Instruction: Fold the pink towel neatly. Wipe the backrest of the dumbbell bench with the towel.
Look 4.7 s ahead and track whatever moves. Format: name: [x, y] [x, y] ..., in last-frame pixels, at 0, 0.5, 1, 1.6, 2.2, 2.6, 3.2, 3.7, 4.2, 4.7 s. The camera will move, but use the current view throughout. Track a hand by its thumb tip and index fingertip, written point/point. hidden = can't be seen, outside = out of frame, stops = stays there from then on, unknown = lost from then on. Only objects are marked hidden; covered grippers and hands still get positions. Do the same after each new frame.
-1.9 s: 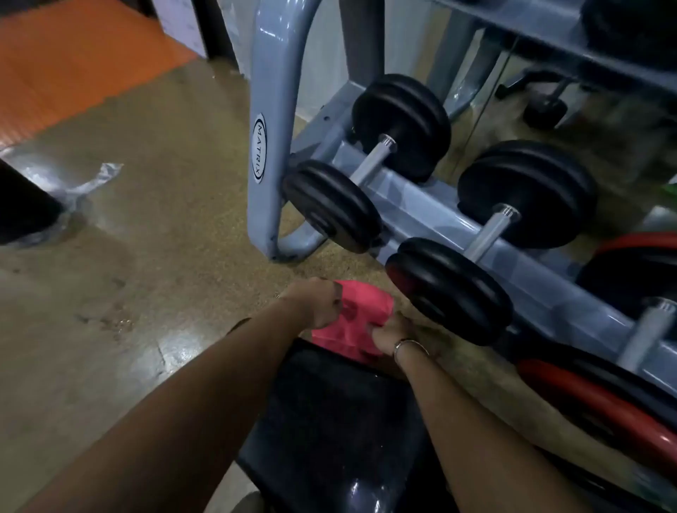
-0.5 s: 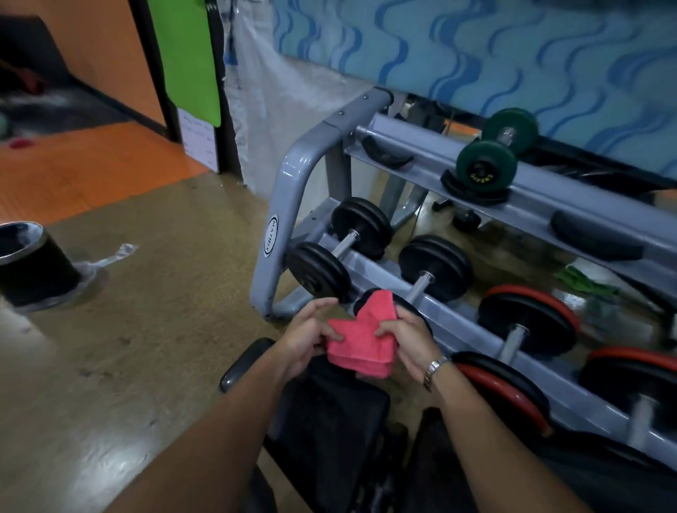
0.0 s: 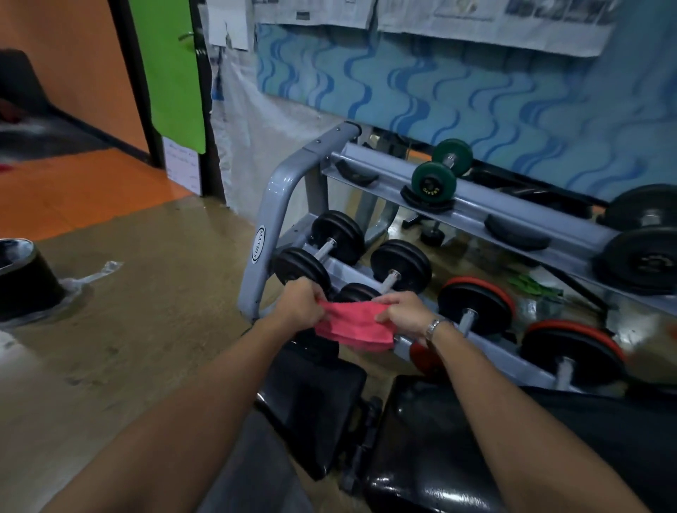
pink towel: [355, 324] [366, 339] [338, 358] [255, 326] [249, 331] [245, 330] [235, 342] [235, 345] [240, 339] [245, 356]
left hand: [327, 317]/[325, 310] [350, 333]/[344, 320] [336, 382]/[342, 370] [229, 346]/[233, 336] [223, 347]/[241, 342] [213, 353]/[229, 349] [212, 347]/[226, 353] [215, 348]/[225, 352] [220, 346]/[236, 344] [218, 347]/[237, 343]
right hand: [378, 322]/[369, 305] [375, 332]/[384, 325] [334, 343]/[330, 348] [267, 330]/[249, 323] [261, 334]/[247, 334] [260, 328]/[243, 334] [245, 342]/[231, 350] [248, 343]/[233, 349] [248, 351]/[233, 355] [261, 362]/[242, 366]

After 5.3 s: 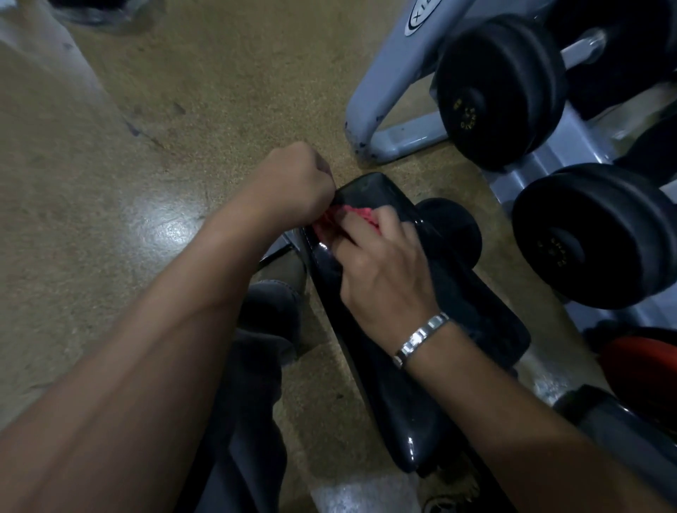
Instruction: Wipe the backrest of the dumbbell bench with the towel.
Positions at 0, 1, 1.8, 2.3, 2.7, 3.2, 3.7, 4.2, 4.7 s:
pink towel: [345, 220] [412, 210] [420, 212] [410, 244] [408, 252] [387, 246] [357, 285] [370, 291] [382, 331]
left hand: [311, 188]/[332, 197] [317, 188]/[337, 194] [317, 187]/[333, 190] [317, 197]/[335, 196] [351, 201]/[330, 196] [351, 203]/[331, 199] [349, 203]/[331, 196] [336, 208]/[339, 188] [375, 243]/[396, 220]
right hand: [350, 247]/[327, 234] [437, 223]/[405, 199] [429, 223]/[409, 201] [427, 263]/[402, 234] [428, 270]/[398, 241] [400, 274]/[379, 229] [353, 322]/[350, 281] [361, 325]/[368, 282] [372, 363]/[375, 315]

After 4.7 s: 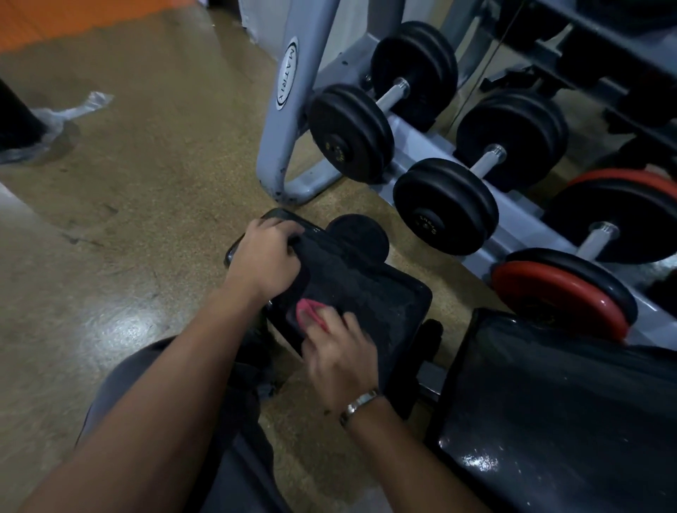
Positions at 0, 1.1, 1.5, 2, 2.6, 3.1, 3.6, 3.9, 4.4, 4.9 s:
pink towel: [310, 314] [349, 331] [352, 352] [373, 351] [385, 365] [407, 346] [419, 315] [426, 292] [412, 290] [414, 284]
left hand: [283, 253]/[298, 234] [295, 260]/[302, 237] [298, 260]/[303, 240] [293, 258]/[303, 235] [294, 257]/[301, 235] [298, 252]/[304, 230] [293, 252]/[301, 232] [296, 255]/[302, 235] [286, 237]/[299, 229] [286, 246]/[300, 229]
right hand: [308, 338]/[302, 305] [345, 355]/[346, 321] [346, 377]/[347, 343] [363, 372]/[370, 339] [370, 378]/[389, 350] [397, 344]/[423, 333] [409, 339]/[422, 300] [428, 312]/[428, 277] [417, 314]/[408, 282] [427, 311]/[410, 278]

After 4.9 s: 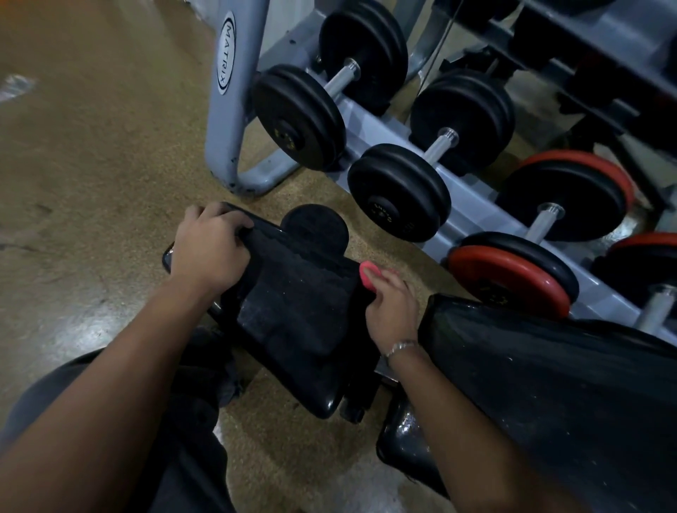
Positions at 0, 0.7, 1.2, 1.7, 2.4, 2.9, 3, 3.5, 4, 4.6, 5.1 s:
pink towel: [369, 275] [352, 288] [350, 286] [318, 304] [308, 302] [307, 294] [304, 284] [283, 297] [289, 275] [322, 289] [340, 252]
right hand: [383, 301]/[365, 268] [371, 313]/[349, 283] [362, 311]/[346, 278] [331, 329]/[312, 293] [318, 326]/[298, 293] [323, 317]/[296, 288] [313, 308]/[297, 274] [296, 331]/[270, 292] [300, 312]/[279, 270] [336, 316]/[312, 278] [345, 271]/[339, 245]

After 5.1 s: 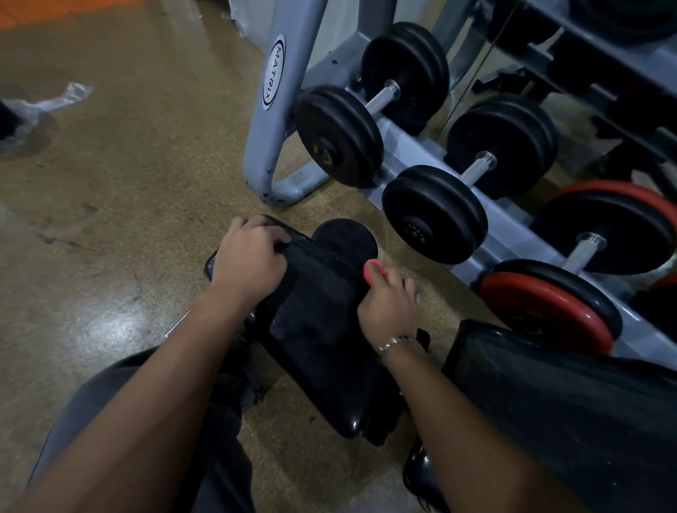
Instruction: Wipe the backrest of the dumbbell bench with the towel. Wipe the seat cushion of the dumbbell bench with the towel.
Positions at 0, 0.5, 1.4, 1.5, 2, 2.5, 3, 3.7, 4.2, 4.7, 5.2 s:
pink towel: [373, 271] [335, 258] [312, 246] [318, 251] [476, 416] [669, 510] [625, 492] [645, 461] [622, 442] [646, 419] [612, 399]
left hand: [267, 254]/[286, 236] [265, 253]/[285, 236] [268, 248]/[282, 229] [269, 246]/[281, 228] [372, 322]/[402, 310] [433, 388]/[445, 358] [430, 373]/[446, 359] [435, 370]/[449, 359] [438, 368]/[458, 353] [440, 365]/[454, 346] [438, 369]/[450, 345]
right hand: [378, 290]/[372, 263] [338, 286]/[339, 254] [312, 282]/[316, 240] [311, 291]/[322, 248] [480, 454]/[476, 396] outside/[672, 493] outside/[630, 486] [642, 495]/[658, 452] [636, 479]/[634, 437] [667, 400]/[655, 381] [627, 380]/[611, 361]

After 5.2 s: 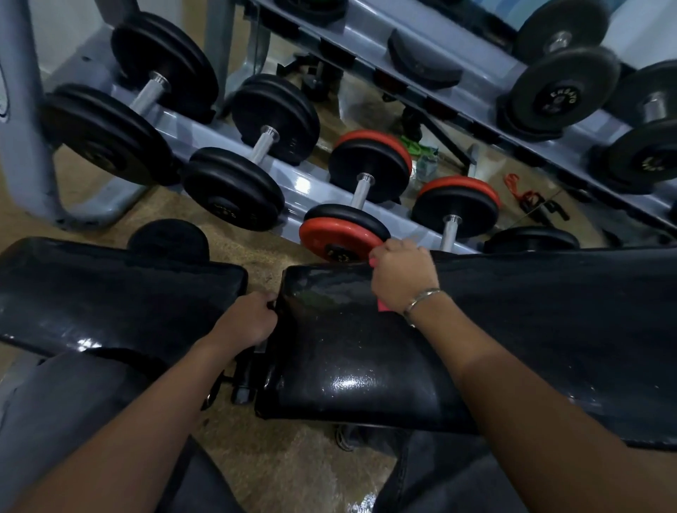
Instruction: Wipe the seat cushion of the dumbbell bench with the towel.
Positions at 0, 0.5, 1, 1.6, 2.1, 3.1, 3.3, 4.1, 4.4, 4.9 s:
pink towel: [378, 281] [371, 279] [367, 260] [353, 287] [355, 295] [357, 337] [347, 338] [333, 373] [330, 365] [338, 377]
left hand: [263, 314]/[276, 293] [264, 314]/[282, 296] [265, 313]/[278, 296] [264, 313]/[279, 293] [273, 310]/[281, 300] [283, 307]/[283, 303] [284, 307]/[283, 301] [282, 306]/[280, 300] [260, 297]/[266, 292] [214, 303]/[214, 269]
right hand: [378, 264]/[373, 256] [377, 279]/[361, 271] [375, 268]/[368, 254] [369, 297]/[359, 287] [372, 315]/[361, 296] [376, 358]/[355, 338] [371, 376]/[342, 343] [357, 399]/[324, 388] [354, 392]/[323, 377] [360, 401]/[329, 390]

